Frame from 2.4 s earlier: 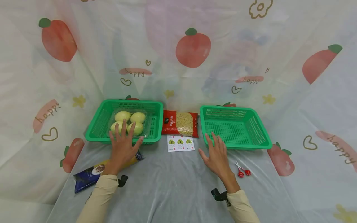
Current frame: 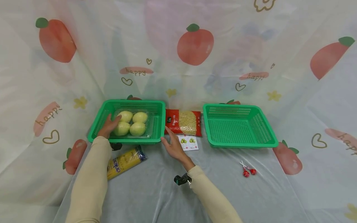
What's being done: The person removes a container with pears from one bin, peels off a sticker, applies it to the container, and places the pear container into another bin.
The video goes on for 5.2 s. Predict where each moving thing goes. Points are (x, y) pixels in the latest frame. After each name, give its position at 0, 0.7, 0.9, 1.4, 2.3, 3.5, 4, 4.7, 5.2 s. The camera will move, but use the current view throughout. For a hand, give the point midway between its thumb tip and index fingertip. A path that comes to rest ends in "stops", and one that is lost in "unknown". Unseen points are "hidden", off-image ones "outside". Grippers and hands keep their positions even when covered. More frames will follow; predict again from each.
clear plastic container of pears: (132, 123) (136, 121) (138, 120) (131, 119) (135, 176) (172, 172) stops
pear label sticker: (192, 142) (192, 142) (192, 142) (192, 142) (192, 142) (193, 142) (192, 141) (190, 138) (181, 154)
left hand: (113, 114) (118, 114) (118, 113) (105, 115) (107, 169) (150, 163) (152, 161) (160, 158) (161, 158)
right hand: (163, 132) (162, 132) (162, 132) (163, 132) (163, 132) (192, 142) (194, 140) (192, 139) (185, 153)

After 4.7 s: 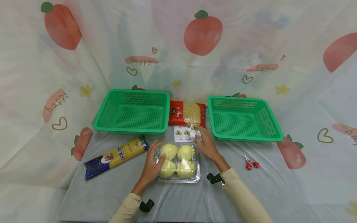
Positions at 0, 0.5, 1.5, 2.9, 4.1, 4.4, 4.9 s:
pear label sticker: (194, 130) (185, 145) (177, 155) stops
right hand: (196, 131) (189, 145) (180, 154) (180, 146) stops

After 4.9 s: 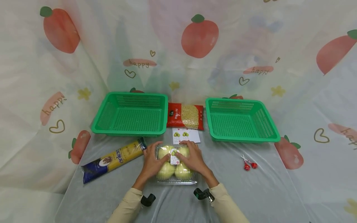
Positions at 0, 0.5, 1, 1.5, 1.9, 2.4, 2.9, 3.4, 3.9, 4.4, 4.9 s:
clear plastic container of pears: (175, 164) (175, 162) (175, 162) (175, 164) (175, 165) (175, 165) (175, 164) (177, 164) (180, 161) (199, 159) (223, 148)
pear label sticker: (175, 157) (175, 157) (175, 157) (175, 157) (175, 158) (175, 158) (176, 158) (178, 158) (182, 155) (202, 154) (228, 143)
left hand: (166, 149) (167, 149) (167, 150) (167, 150) (164, 150) (155, 154) (153, 154) (157, 153) (157, 151) (164, 144) (189, 134)
right hand: (178, 150) (177, 148) (179, 149) (179, 148) (187, 148) (194, 154) (195, 153) (198, 150) (202, 150) (224, 149) (249, 141)

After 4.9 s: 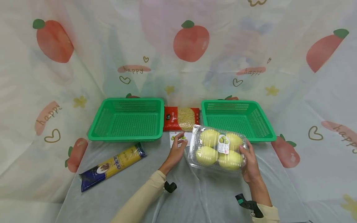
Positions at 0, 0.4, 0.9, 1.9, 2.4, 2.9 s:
clear plastic container of pears: (219, 149) (235, 137) (238, 122) (229, 122) stops
pear label sticker: (224, 144) (240, 130) (241, 114) (230, 115) (232, 114) (236, 116)
left hand: (186, 137) (199, 136) (209, 133) stops
right hand: (244, 141) (264, 130) (265, 115) (248, 118) (247, 115) (253, 113)

